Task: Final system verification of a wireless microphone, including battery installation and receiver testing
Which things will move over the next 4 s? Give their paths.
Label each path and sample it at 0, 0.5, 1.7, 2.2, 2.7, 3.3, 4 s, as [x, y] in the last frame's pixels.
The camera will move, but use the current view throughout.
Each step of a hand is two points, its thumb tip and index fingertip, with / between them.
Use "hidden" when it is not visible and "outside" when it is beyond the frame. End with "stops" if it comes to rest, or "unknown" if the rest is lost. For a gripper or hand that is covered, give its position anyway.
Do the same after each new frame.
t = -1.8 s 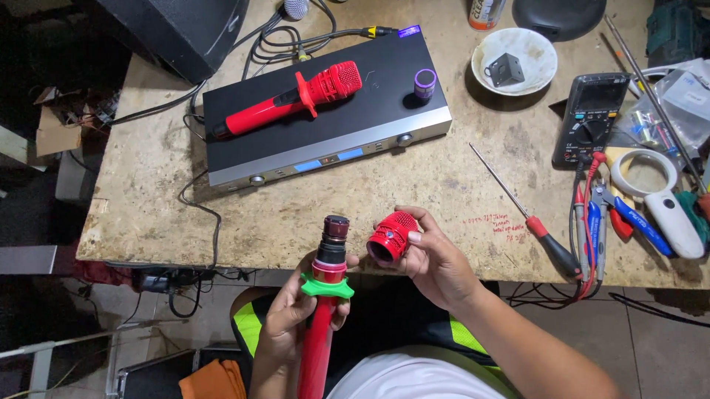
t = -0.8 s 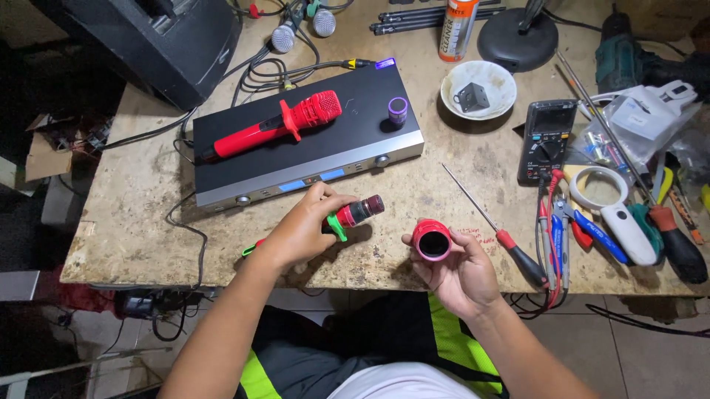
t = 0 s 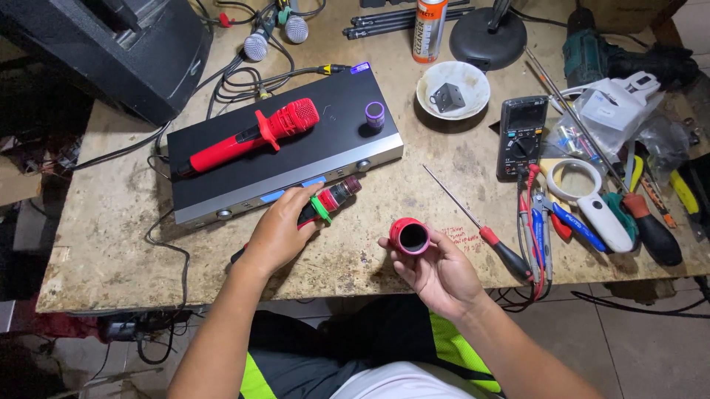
red microphone grille head: [409, 235] [371, 254] [355, 279] [356, 267] [362, 263] [370, 258] [358, 247]
left hand: [319, 228]/[321, 186] [388, 274]/[370, 231] [365, 295]/[359, 259] [371, 284]/[352, 252] [373, 283]/[354, 244] [377, 281]/[356, 241] [334, 251]/[360, 234]
right hand: [427, 227]/[399, 233] [392, 256]/[366, 263] [366, 308]/[370, 279] [386, 280]/[368, 268] [392, 267]/[378, 264] [392, 262]/[381, 256] [387, 268]/[378, 244]

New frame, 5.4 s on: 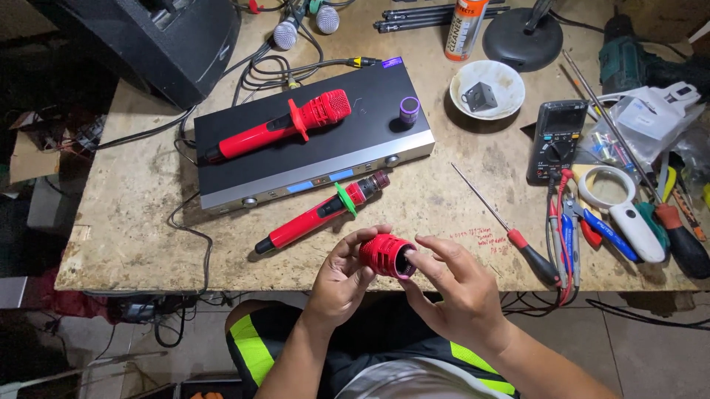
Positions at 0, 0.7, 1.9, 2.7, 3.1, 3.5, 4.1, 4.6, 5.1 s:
red microphone grille head: [387, 255] [382, 269] [415, 264] [409, 257] [402, 257] [400, 260] [397, 265] [390, 258] [389, 256]
left hand: [374, 267]/[376, 234] [357, 264]/[380, 240] [394, 244]/[412, 241] [389, 237]/[423, 244] [384, 228]/[410, 259] [382, 233]/[419, 268] [384, 238]/[406, 268] [373, 235]/[377, 247] [384, 241]/[374, 238]
right hand: [406, 278]/[410, 253] [404, 307]/[395, 299] [412, 284]/[427, 278] [406, 279]/[420, 252] [406, 281]/[417, 248] [402, 285]/[411, 241] [395, 291]/[392, 259] [408, 269]/[404, 267] [409, 267]/[401, 267]

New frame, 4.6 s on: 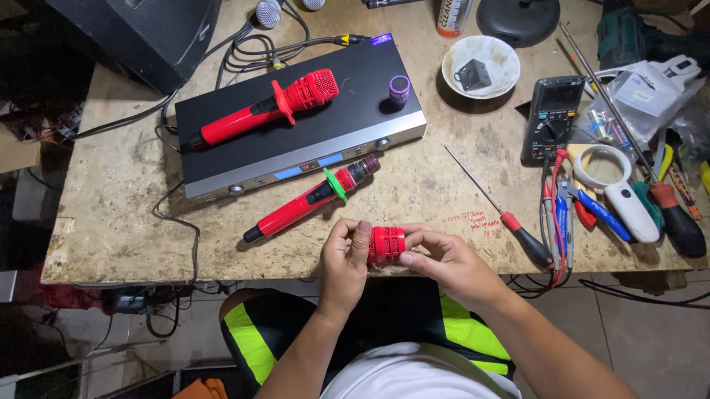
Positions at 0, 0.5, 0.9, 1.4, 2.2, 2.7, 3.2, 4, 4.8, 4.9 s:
left hand: [364, 222]/[369, 235] [375, 229]/[365, 226] [386, 241]/[374, 219] [364, 230]/[375, 212] [367, 235]/[398, 238] [369, 237]/[391, 231] [361, 243]/[379, 229] [354, 251]/[373, 233] [363, 246]/[386, 239] [362, 245]/[389, 238]
right hand: [400, 257]/[397, 255] [401, 255]/[394, 255] [410, 254]/[402, 242] [408, 262]/[397, 243] [399, 264]/[407, 231] [406, 269]/[397, 256] [402, 268]/[392, 265] [400, 270]/[396, 260] [396, 277]/[399, 257] [394, 280]/[407, 255]

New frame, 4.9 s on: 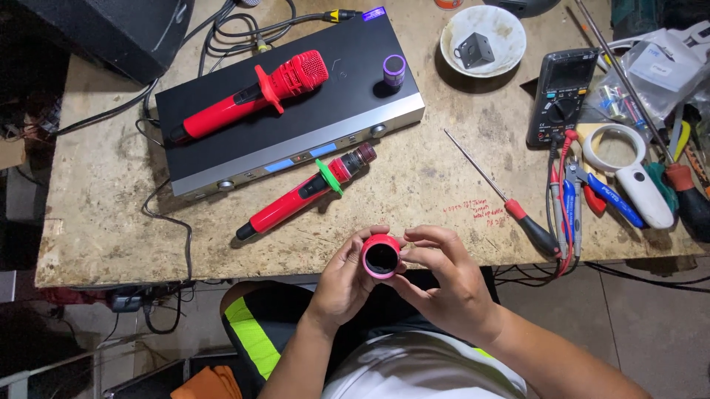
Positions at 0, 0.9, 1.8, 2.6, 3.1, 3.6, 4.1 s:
red microphone body with green ring: [307, 192] [307, 192] [306, 192] [317, 216] [324, 226] [329, 235] [339, 239]
red microphone grille head: [382, 254] [399, 244] [426, 199] [434, 207] [439, 217] [432, 225] [418, 234]
left hand: [357, 240]/[386, 231] [369, 230]/[393, 222] [323, 199]/[313, 170] [329, 226]/[333, 197] [333, 244]/[341, 211] [340, 252]/[347, 218] [350, 257]/[356, 222]
right hand: [391, 278]/[403, 253] [396, 266]/[402, 257] [424, 222]/[430, 206] [430, 228]/[441, 190] [430, 238]/[421, 203] [434, 247]/[411, 213] [415, 256]/[392, 219]

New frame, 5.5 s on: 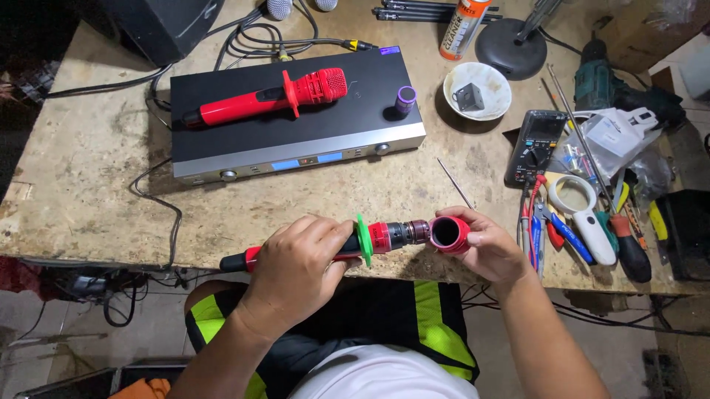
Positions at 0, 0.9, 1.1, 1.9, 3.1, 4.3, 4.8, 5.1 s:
red microphone body with green ring: [333, 246] [349, 251] [352, 248] [356, 247] [347, 238] [344, 228] stops
red microphone grille head: [449, 234] [428, 244] [426, 243] [432, 240] [418, 232] [408, 221] stops
left hand: [345, 262]/[352, 226] [357, 265]/[367, 233] [357, 262]/[370, 231] [353, 253]/[374, 227] [342, 247]/[361, 221] [341, 237]/[359, 212] [346, 241]/[360, 214] [347, 242]/[360, 216]
right hand: [470, 239]/[443, 216] [425, 266]/[412, 226] [422, 254]/[412, 221] [462, 224]/[424, 199] [445, 218]/[427, 222] [418, 220]/[415, 228] [415, 230]/[408, 203] [422, 221]/[412, 213]

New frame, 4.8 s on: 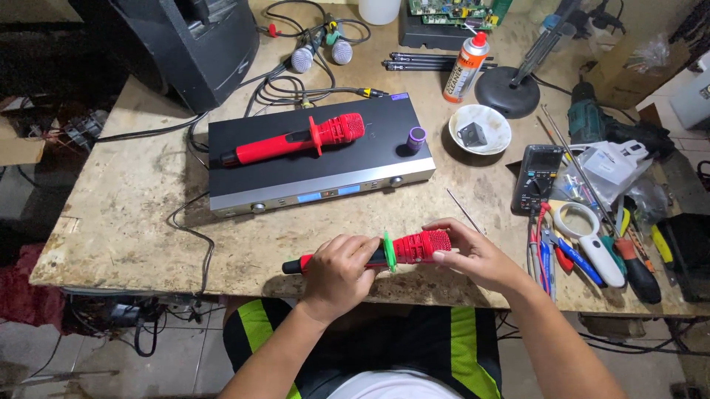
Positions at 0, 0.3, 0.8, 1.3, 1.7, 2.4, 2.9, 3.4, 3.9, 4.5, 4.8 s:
red microphone body with green ring: [366, 255] [366, 256] [372, 258] [374, 260] [371, 270] [433, 297] [503, 308] [480, 305] [443, 304] [419, 272] [416, 277]
red microphone grille head: [427, 246] [427, 248] [432, 251] [432, 254] [430, 253] [404, 225] [472, 241] [448, 239] [427, 236] [405, 212] [399, 217]
left hand: [367, 266]/[379, 240] [368, 266]/[380, 241] [371, 266]/[385, 243] [372, 269]/[386, 245] [376, 286]/[375, 264] unknown
right hand: [432, 253]/[424, 229] [438, 245]/[428, 238] [437, 238]/[429, 222] [438, 234]/[423, 235] [437, 236]/[422, 232] [441, 323]/[435, 301] [514, 320]/[488, 316] [481, 311]/[463, 308] [457, 311]/[424, 309] [419, 282]/[406, 285] [416, 284]/[404, 287]

